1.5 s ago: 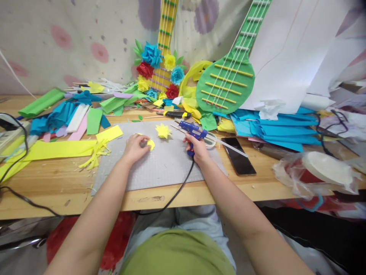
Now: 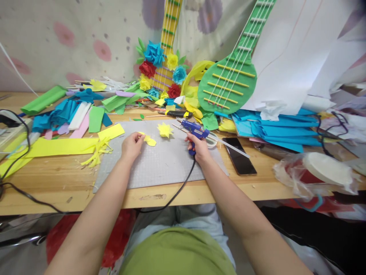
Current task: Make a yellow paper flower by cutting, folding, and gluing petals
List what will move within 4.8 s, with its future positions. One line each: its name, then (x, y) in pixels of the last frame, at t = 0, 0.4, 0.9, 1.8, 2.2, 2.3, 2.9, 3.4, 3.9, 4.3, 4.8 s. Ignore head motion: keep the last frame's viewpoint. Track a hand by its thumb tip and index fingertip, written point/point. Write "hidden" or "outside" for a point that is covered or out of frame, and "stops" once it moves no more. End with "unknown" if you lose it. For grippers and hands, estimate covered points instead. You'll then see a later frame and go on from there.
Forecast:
blue hot glue gun: (194, 131) (195, 131) (194, 131) (194, 130) (190, 133) (185, 135) (175, 142) stops
yellow paper petal: (146, 137) (142, 134) (141, 134) (139, 136) (150, 136) (150, 136) (153, 136) stops
left hand: (144, 136)/(143, 139) (145, 135)/(142, 143) (143, 135)/(140, 145) (136, 132)/(137, 134) (146, 136)/(143, 135) (151, 138)/(147, 136) (155, 136)/(151, 137) stops
right hand: (189, 133)/(188, 138) (189, 133)/(189, 138) (188, 133)/(188, 138) (187, 134)/(187, 139) (184, 136)/(185, 141) (179, 140)/(181, 144) (173, 147)/(173, 146) stops

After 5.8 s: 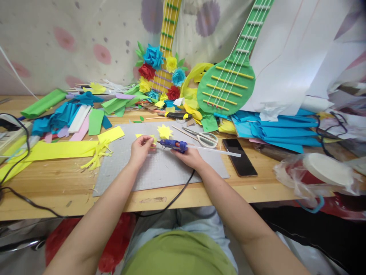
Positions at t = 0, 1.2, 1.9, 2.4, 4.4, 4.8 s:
blue hot glue gun: (174, 145) (193, 133) stops
yellow paper petal: (153, 139) (154, 138) (157, 130) (158, 129) (161, 130) hidden
left hand: (154, 138)/(151, 139) (160, 142)/(153, 136) (161, 132)/(157, 130) (161, 131)/(152, 123) (164, 129)/(152, 120) (164, 132)/(152, 121)
right hand: (172, 151)/(172, 149) (186, 137)/(187, 142) (187, 136)/(188, 142) stops

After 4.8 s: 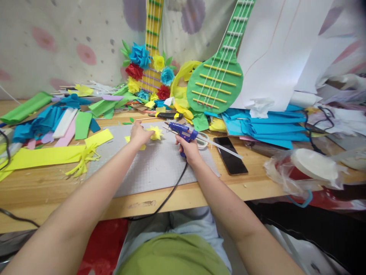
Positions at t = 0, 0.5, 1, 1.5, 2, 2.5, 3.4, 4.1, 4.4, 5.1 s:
yellow paper flower: (156, 134) (156, 134) (156, 134) (153, 133) (153, 137) (153, 138) (143, 130) (158, 138) (161, 139) (144, 133)
left hand: (154, 133)/(142, 123) (142, 124)/(141, 122) (152, 140)/(154, 137) (147, 131)/(146, 132) (144, 136)/(148, 134) (159, 143)/(148, 131) (138, 132)/(138, 126) (160, 141)/(149, 130) (159, 137)/(154, 133) (144, 134)/(137, 126)
right hand: (177, 136)/(178, 140) (177, 136)/(177, 140) (177, 136)/(178, 141) (177, 136)/(178, 140) (177, 136)/(177, 140) (177, 136)/(178, 140) (177, 136)/(177, 140) (177, 136)/(177, 140) (177, 136)/(177, 137) (179, 130)/(180, 130)

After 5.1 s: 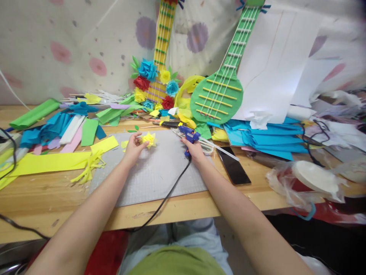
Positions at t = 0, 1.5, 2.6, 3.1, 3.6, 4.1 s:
yellow paper flower: (149, 141) (155, 151) stops
yellow paper petal: (148, 155) (148, 155) (135, 149) stops
left hand: (149, 142)/(142, 134) (130, 153)/(124, 152) (132, 151)/(130, 146) (132, 151)/(127, 148) (130, 153)/(129, 148) (135, 152)/(136, 146)
right hand: (183, 139)/(184, 138) (182, 146)/(183, 142) stops

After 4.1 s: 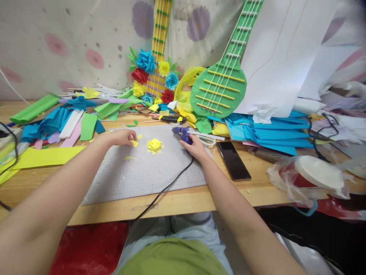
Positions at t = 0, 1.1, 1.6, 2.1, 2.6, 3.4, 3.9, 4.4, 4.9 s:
yellow paper petal: (134, 143) (125, 139) stops
yellow paper petal: hidden hidden (119, 143) (114, 137) (114, 132) hidden hidden hidden hidden
yellow paper petal: (139, 137) (139, 137) (139, 137) (139, 137) (139, 137) (139, 137) (139, 137) (124, 133) (122, 138)
left hand: (134, 146)/(135, 141) (127, 142)/(126, 136) (121, 139)/(117, 136) (118, 147)/(113, 145) (121, 137)/(116, 139) (133, 135)/(131, 134) (138, 139)/(137, 138) (130, 136)/(127, 134) (125, 137)/(118, 135)

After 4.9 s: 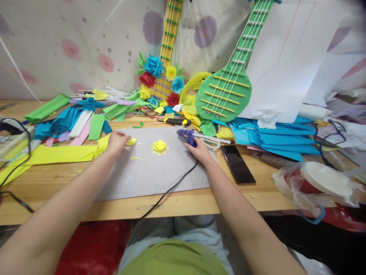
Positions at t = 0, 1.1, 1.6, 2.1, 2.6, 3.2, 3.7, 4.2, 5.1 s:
yellow paper petal: (132, 141) (133, 142) (134, 143) (135, 141) (141, 141) (141, 142) (141, 141) (141, 142) (131, 150)
left hand: (132, 138)/(125, 135) (129, 147)/(132, 138) (133, 146)/(130, 142) (135, 145)/(132, 145) (142, 143)/(140, 142) (142, 146)/(140, 140) (143, 144)/(143, 139) (142, 144)/(141, 141) (131, 152)/(130, 150)
right hand: (185, 144)/(188, 142) (185, 144)/(187, 142) (185, 144)/(187, 142) (188, 146)/(194, 141) (149, 147)/(147, 140) (148, 142)/(146, 141) (147, 141)/(144, 139) (145, 141)/(144, 141) (158, 155)/(160, 137)

